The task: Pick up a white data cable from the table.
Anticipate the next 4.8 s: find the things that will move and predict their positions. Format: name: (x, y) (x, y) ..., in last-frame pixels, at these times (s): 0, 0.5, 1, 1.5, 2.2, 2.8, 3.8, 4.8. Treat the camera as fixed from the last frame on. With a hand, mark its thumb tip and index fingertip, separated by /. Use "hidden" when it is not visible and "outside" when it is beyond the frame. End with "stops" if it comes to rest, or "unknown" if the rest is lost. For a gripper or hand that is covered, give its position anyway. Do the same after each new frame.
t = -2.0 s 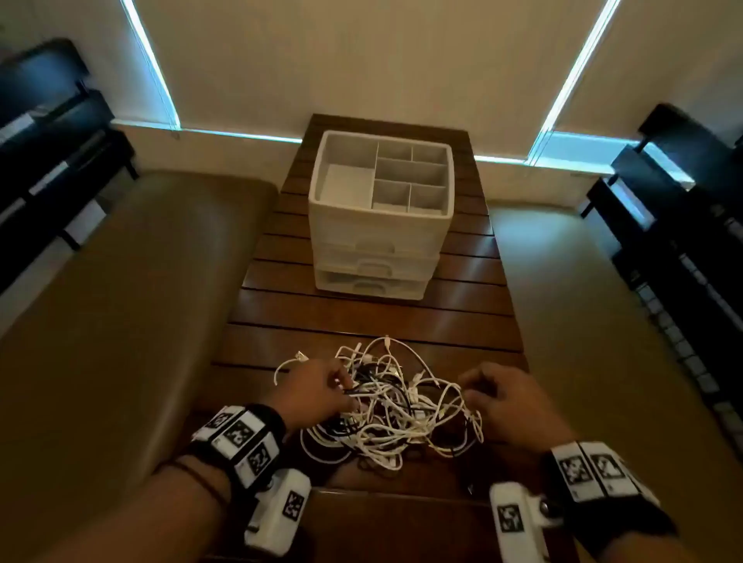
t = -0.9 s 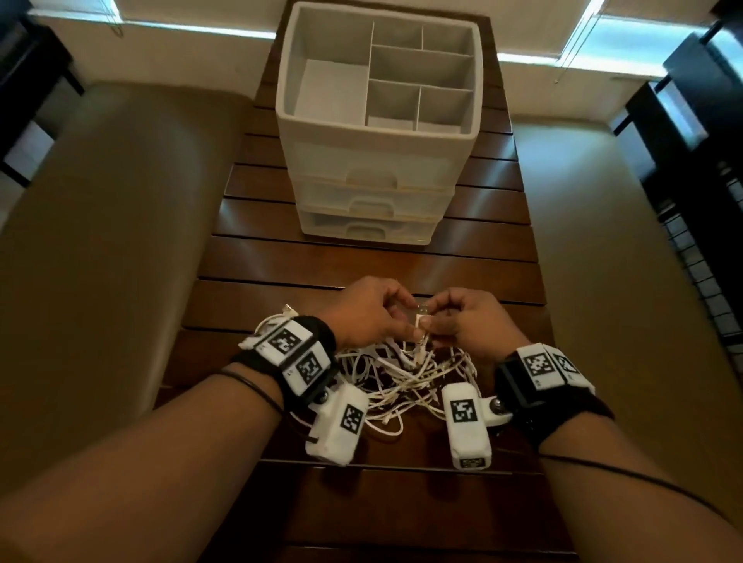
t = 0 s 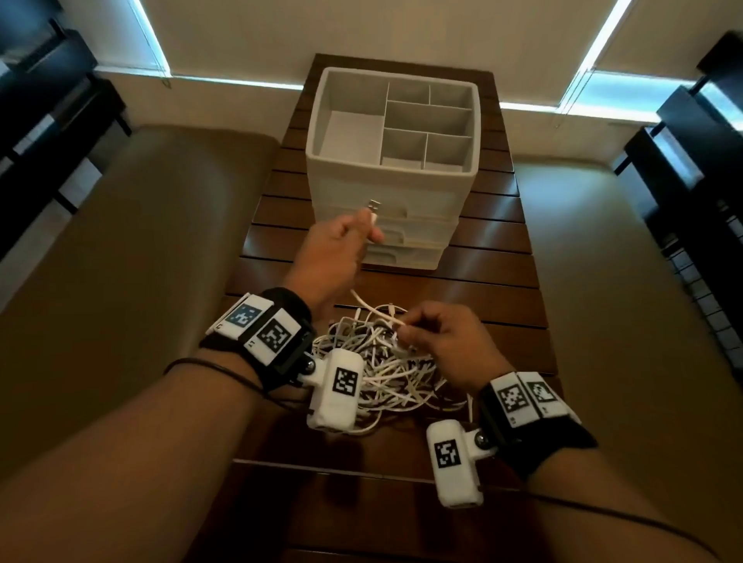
tangled bundle of white and black cables: (383, 366) (381, 344) (368, 354) (391, 367) (366, 358) (367, 338) (375, 331) (384, 337)
white USB data cable: (360, 296) (392, 279) (339, 278) (349, 284) (366, 294) (367, 235) (371, 261) (386, 258)
left hand: (366, 209)/(382, 238) (415, 279)/(395, 287) (327, 238)/(324, 235) (367, 199)/(344, 224) (367, 270)/(343, 292) (414, 254)/(396, 272) (374, 244)/(361, 266) (407, 266)/(395, 260)
right hand: (399, 330)/(394, 332) (406, 292)/(402, 295) (401, 340)/(395, 341) (413, 320)/(425, 329) (388, 336)/(392, 332) (392, 314)/(397, 312) (395, 296)/(403, 302) (391, 279)/(388, 277)

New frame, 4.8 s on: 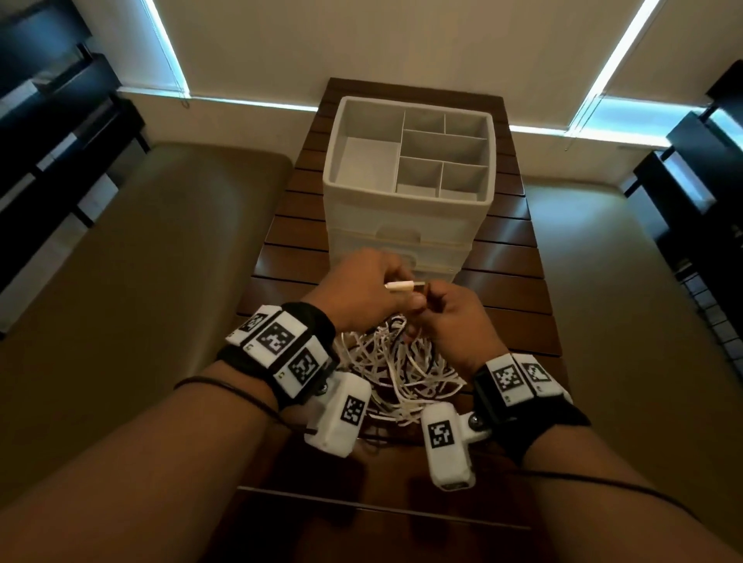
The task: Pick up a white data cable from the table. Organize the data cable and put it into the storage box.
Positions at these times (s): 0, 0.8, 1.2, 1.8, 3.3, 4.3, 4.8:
tangled bundle of white and black cables: (397, 366) (398, 376) (387, 352) (415, 371) (393, 366) (386, 363) (388, 361)
white USB data cable: (403, 288) (395, 313) (399, 297) (412, 311) (421, 260) (410, 271) (390, 254)
left hand: (423, 296)/(411, 289) (404, 354)/(387, 331) (361, 333)/(344, 334) (422, 358)/(404, 340) (375, 354)/(357, 342) (370, 339)/(361, 337) (380, 245)/(383, 267)
right hand: (406, 308)/(403, 306) (405, 335)/(410, 345) (445, 300)/(442, 315) (444, 280)/(429, 292) (451, 294)/(443, 280) (460, 288)/(453, 294) (419, 261)/(401, 267)

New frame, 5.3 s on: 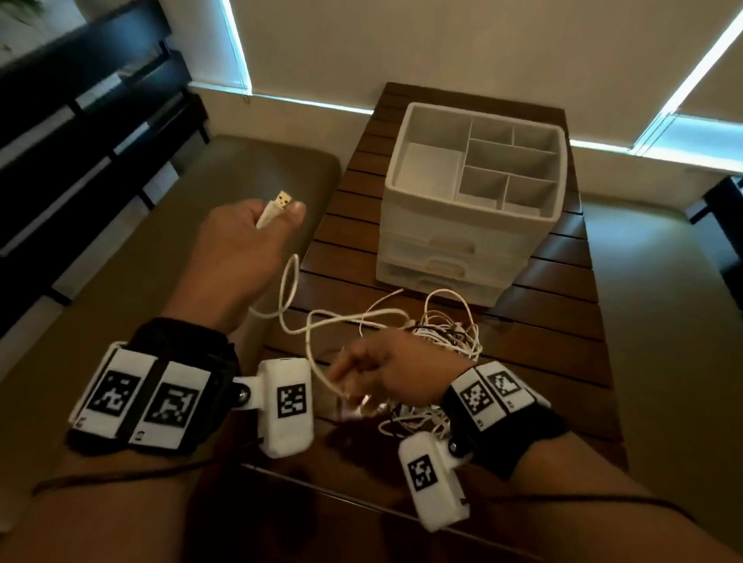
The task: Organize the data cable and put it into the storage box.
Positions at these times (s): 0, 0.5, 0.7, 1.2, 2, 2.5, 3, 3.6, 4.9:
tangled bundle of white and black cables: (439, 354) (416, 385) (419, 386) (410, 385) (430, 401) (426, 387) (430, 331) (437, 354) (411, 365)
white USB data cable: (296, 308) (377, 317) (382, 331) (372, 320) (421, 290) (389, 287) (378, 256) (432, 243) (368, 258)
left hand: (298, 198)/(282, 242) (413, 297)/(401, 311) (425, 370)/(398, 337) (397, 305)/(387, 314) (441, 260)/(445, 288) (406, 239)/(413, 264) (405, 261)/(405, 263) (458, 255)/(446, 260) (381, 268)/(377, 254)
right hand: (351, 376)/(335, 374) (416, 356)/(410, 328) (431, 316)/(421, 319) (411, 310)/(413, 311) (411, 341)/(405, 330) (426, 323)/(427, 327) (462, 263)/(460, 271) (449, 292)/(456, 284) (441, 329)/(452, 331)

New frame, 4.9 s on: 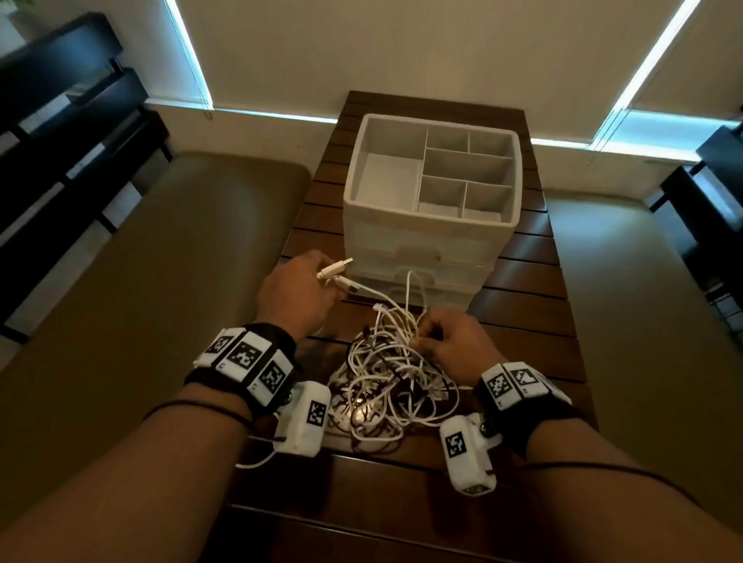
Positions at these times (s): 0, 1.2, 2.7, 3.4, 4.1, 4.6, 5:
tangled bundle of white and black cables: (385, 381) (389, 342) (412, 374) (418, 375) (420, 360) (431, 370) (422, 362)
white USB data cable: (331, 276) (343, 262) (390, 319) (399, 324) (354, 305) (412, 326) (377, 309)
left hand: (345, 286)/(339, 272) (359, 267)/(363, 277) (406, 309)/(395, 340) (430, 349)/(410, 342) (370, 321)/(357, 318) (436, 344)/(436, 339) (396, 316)/(393, 324)
right hand: (411, 343)/(422, 344) (432, 390)/(435, 386) (442, 312)/(441, 328) (435, 306)/(438, 324) (490, 300)/(489, 316) (464, 302)/(460, 317) (484, 306)/(480, 317)

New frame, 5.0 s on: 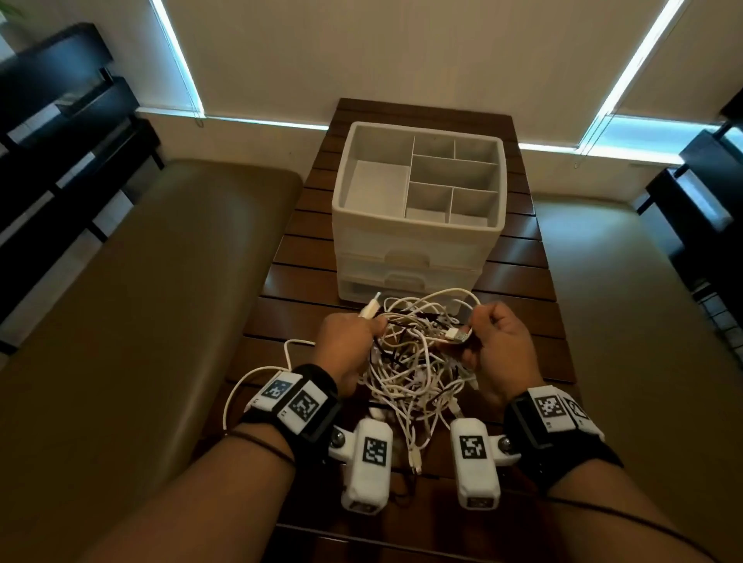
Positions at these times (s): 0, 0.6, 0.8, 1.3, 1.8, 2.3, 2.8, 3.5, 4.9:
tangled bundle of white and black cables: (412, 366) (417, 386) (416, 386) (410, 391) (409, 386) (411, 362) (424, 385) (416, 391) (403, 385)
white USB data cable: (367, 313) (399, 327) (401, 339) (390, 325) (388, 326) (357, 291) (395, 312) (398, 312) (378, 314)
left hand: (386, 320)/(383, 328) (437, 349)/(414, 337) (423, 349)/(409, 342) (410, 334)/(402, 349) (409, 336)/(399, 350) (380, 319)/(371, 302) (423, 321)/(393, 343) (421, 329)/(421, 335) (399, 339)/(397, 326)
right hand: (472, 309)/(468, 320) (459, 255)/(452, 274) (461, 257)/(453, 278) (402, 386)/(408, 321) (424, 330)/(411, 329) (497, 286)/(481, 299) (471, 267)/(458, 287) (415, 261)/(411, 283) (399, 361)/(405, 344)

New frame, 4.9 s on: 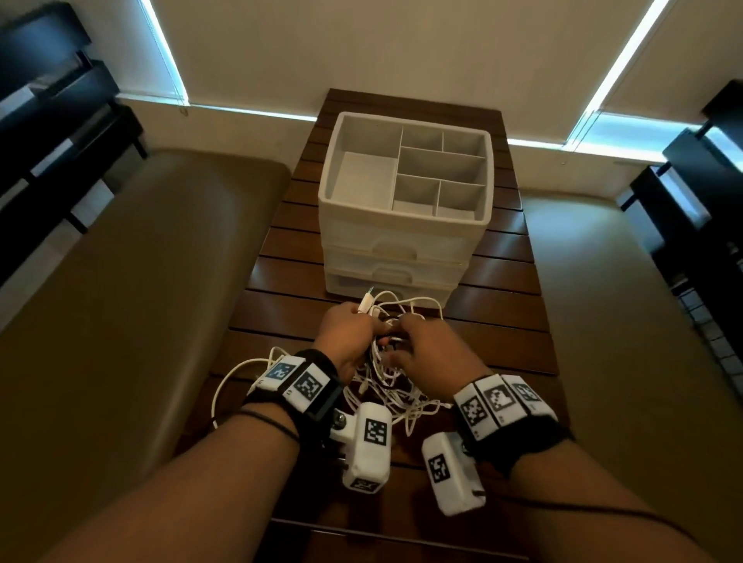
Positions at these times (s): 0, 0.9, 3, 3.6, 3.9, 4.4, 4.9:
tangled bundle of white and black cables: (389, 377) (421, 371) (368, 375) (382, 371) (398, 373) (396, 380) (385, 373)
white USB data cable: (365, 306) (394, 317) (242, 369) (343, 300) (366, 285) (376, 271) (278, 285)
left hand: (386, 332)/(384, 319) (412, 334)/(406, 324) (276, 291)/(263, 321) (366, 284)/(377, 323) (411, 291)/(415, 298) (409, 276)/(413, 297) (260, 191)/(281, 223)
right hand: (385, 353)/(391, 337) (398, 289)/(412, 290) (411, 346)/(420, 355) (454, 368)/(458, 364) (454, 288)/(451, 282) (414, 284)/(403, 292) (413, 324)/(420, 335)

